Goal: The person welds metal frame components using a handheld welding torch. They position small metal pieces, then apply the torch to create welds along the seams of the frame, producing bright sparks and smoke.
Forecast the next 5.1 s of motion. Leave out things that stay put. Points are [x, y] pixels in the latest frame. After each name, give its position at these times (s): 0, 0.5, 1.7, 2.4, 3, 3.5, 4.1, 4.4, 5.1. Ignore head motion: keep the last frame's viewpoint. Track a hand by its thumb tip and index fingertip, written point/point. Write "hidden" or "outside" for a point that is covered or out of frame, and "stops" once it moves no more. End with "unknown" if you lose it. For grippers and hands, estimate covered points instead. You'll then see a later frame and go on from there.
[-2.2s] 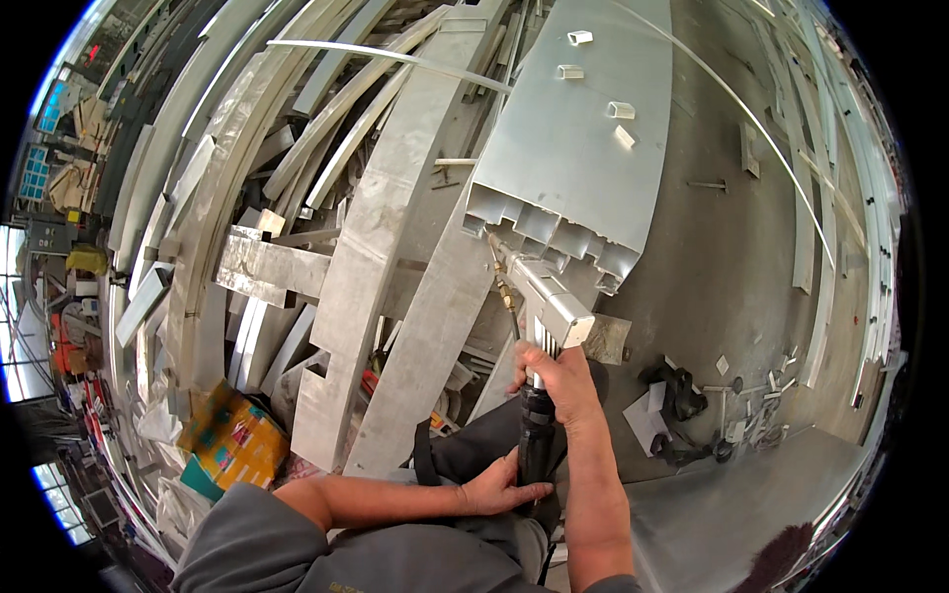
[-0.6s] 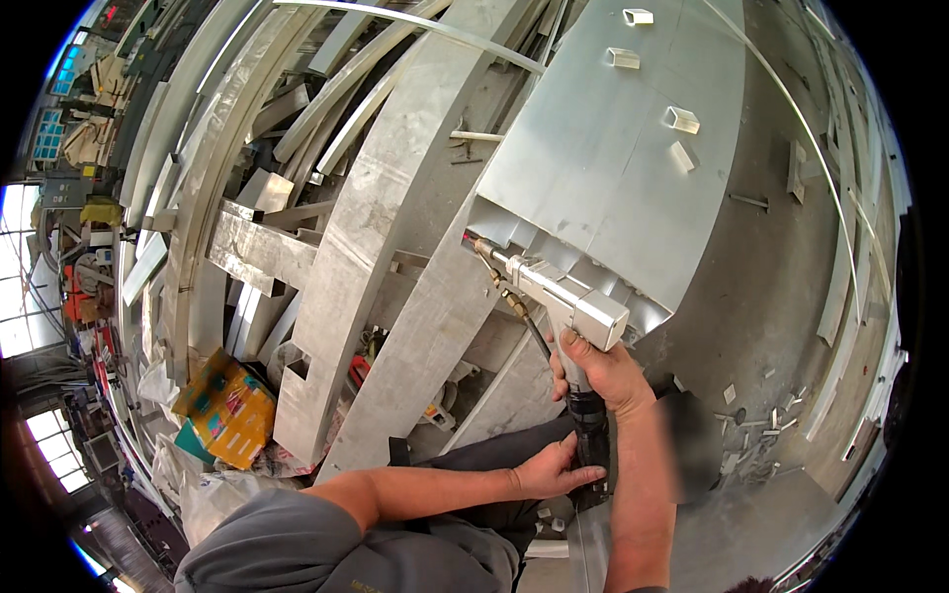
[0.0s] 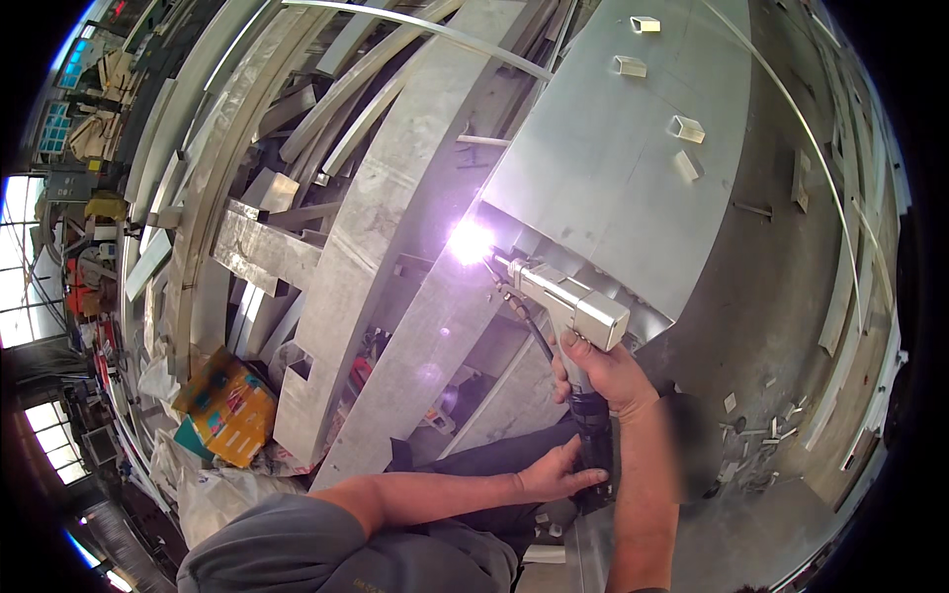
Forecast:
silver handheld welding torch with black hose: [574, 311] [582, 301] [473, 383] [477, 370] [469, 366] [478, 372] [475, 383] [518, 419] [526, 410]
left hand: [601, 475]/[600, 448] [624, 461]/[625, 435] [585, 490]/[593, 478] [587, 480]/[595, 469] [586, 481]/[595, 473] [584, 485]/[600, 480] [581, 484]/[598, 481] [588, 509]/[603, 504] [598, 508]/[612, 501]
right hand: [564, 333]/[555, 341] [573, 319]/[567, 328] [487, 437]/[505, 385] [489, 417]/[509, 375] [484, 418]/[505, 376] [490, 422]/[514, 380] [486, 427]/[512, 398] [521, 460]/[546, 433] [530, 452]/[559, 418]

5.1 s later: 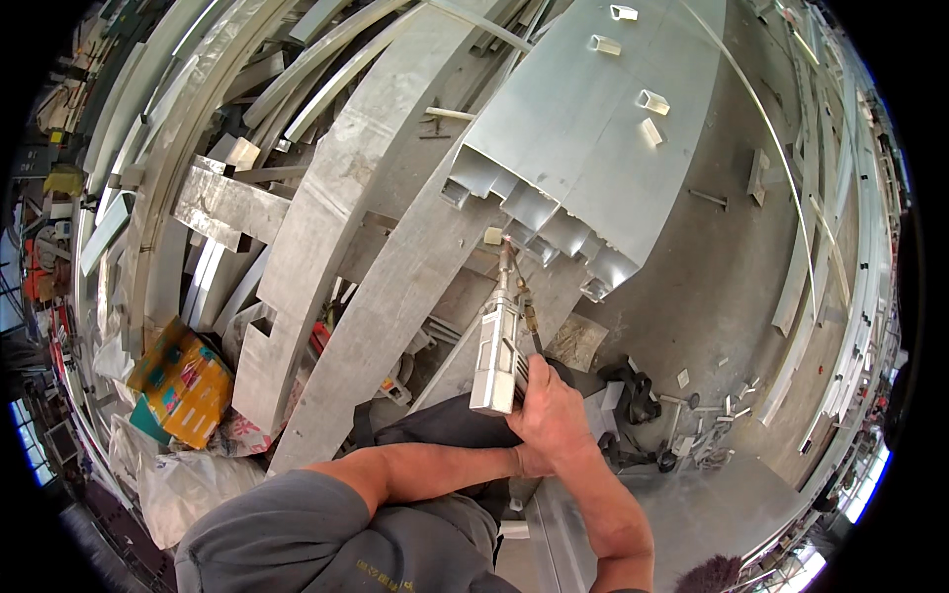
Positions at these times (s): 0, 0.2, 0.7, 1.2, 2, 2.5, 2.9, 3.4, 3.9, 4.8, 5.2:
silver handheld welding torch with black hose: [498, 357] [498, 356] [498, 355] [499, 358] [509, 373] [513, 368] [509, 366] [507, 368] [512, 372] [544, 405] [549, 399]
left hand: [576, 457]/[588, 452] [580, 457]/[593, 451] [584, 456]/[596, 449] [581, 459]/[595, 451] [581, 465]/[595, 455] [586, 469]/[601, 458] [586, 469]/[602, 458] [586, 473]/[604, 460] [587, 475]/[604, 462] [585, 496]/[599, 485] [583, 497]/[597, 486]
right hand: [505, 398]/[532, 362] [505, 397]/[533, 360] [508, 399]/[534, 364] [508, 401]/[536, 369] [518, 416]/[544, 368] [520, 406]/[547, 378] [520, 406]/[545, 376] [515, 408]/[547, 377] [522, 411]/[551, 383] [544, 442]/[573, 407] [550, 436]/[578, 406]

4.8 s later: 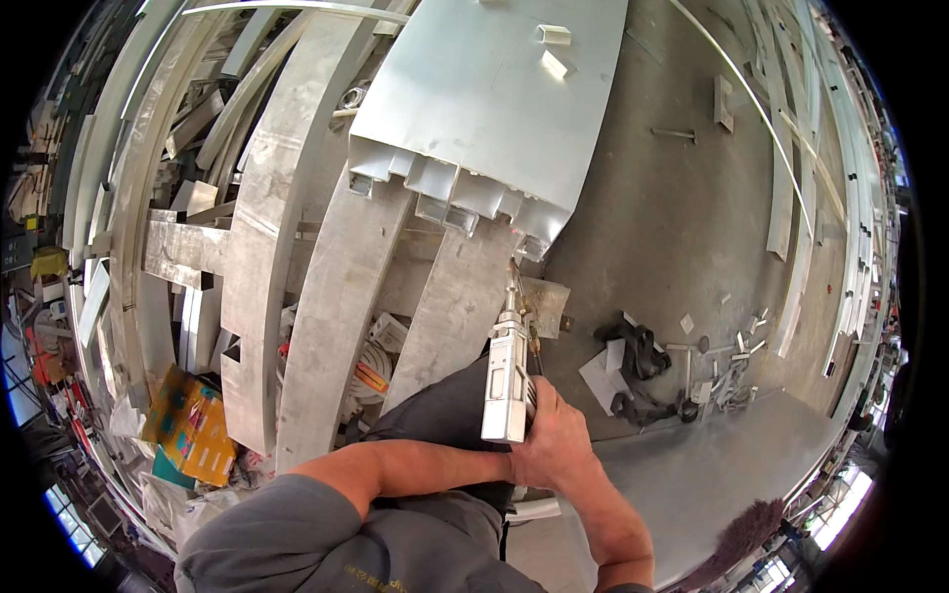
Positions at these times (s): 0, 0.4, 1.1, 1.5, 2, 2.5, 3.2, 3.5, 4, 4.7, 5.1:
silver handheld welding torch with black hose: [507, 382] [512, 375] [512, 374] [515, 376] [521, 380] [516, 393] [516, 380] [515, 379] [522, 381] [548, 416] [558, 335]
left hand: [573, 474]/[590, 458] [572, 474]/[589, 459] [577, 472]/[592, 458] [580, 475]/[595, 461] [585, 476]/[599, 463] [587, 481]/[601, 468] [589, 481]/[603, 469] [587, 481]/[601, 469] [587, 487]/[601, 475] [561, 529]/[576, 514] [518, 522]/[519, 524]
right hand: [509, 422]/[536, 380] [517, 415]/[543, 378] [522, 413]/[547, 381] [526, 415]/[551, 383] [531, 418]/[555, 384] [526, 431]/[550, 386] [527, 416]/[551, 382] [527, 419]/[553, 381] [528, 422]/[557, 386] [525, 463]/[555, 414] [530, 393]/[523, 356]

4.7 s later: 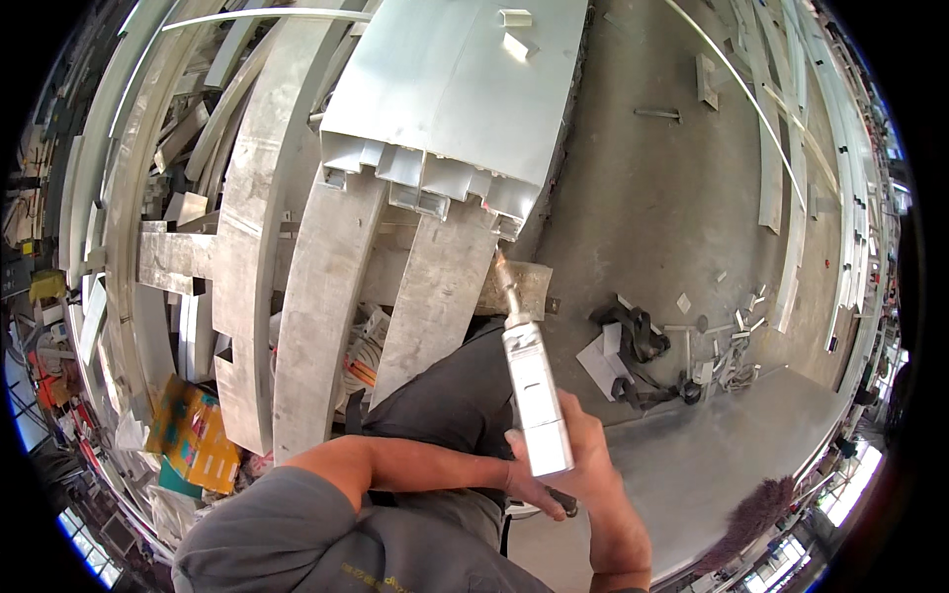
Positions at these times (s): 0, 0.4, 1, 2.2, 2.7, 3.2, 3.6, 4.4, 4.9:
silver handheld welding torch with black hose: [537, 397] [537, 311] [516, 305] [555, 275] [569, 273] [564, 275] [565, 266] [567, 247] [569, 260]
left hand: [560, 515]/[575, 499] [512, 508]/[514, 510] [504, 490]/[496, 499] [620, 418]/[624, 415] [631, 417]/[623, 422] [630, 422]/[633, 414] [634, 416]/[637, 413] [654, 380]/[656, 379] [647, 399]/[646, 399]
right hand: [512, 445]/[540, 393] [505, 367]/[501, 333] [481, 352]/[484, 323] [535, 311]/[531, 280] [543, 315]/[541, 289] [543, 311]/[539, 284] [548, 301]/[540, 274] [559, 287]/[542, 255] [554, 299]/[544, 269]

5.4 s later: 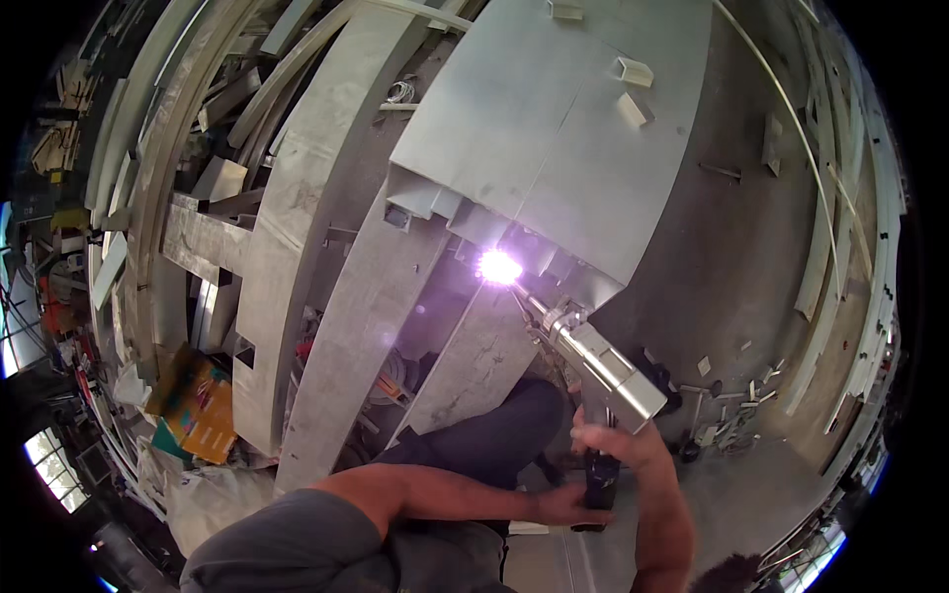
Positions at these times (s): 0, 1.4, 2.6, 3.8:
silver handheld welding torch with black hose: [608, 372] [620, 388] [526, 260] [347, 208]
left hand: [609, 517]/[603, 518] [637, 552]/[637, 550] [381, 548]/[367, 451] [192, 396]/[213, 354]
right hand: [580, 435]/[580, 394] [579, 455]/[599, 421] [381, 444]/[460, 329] [279, 240]/[311, 237]

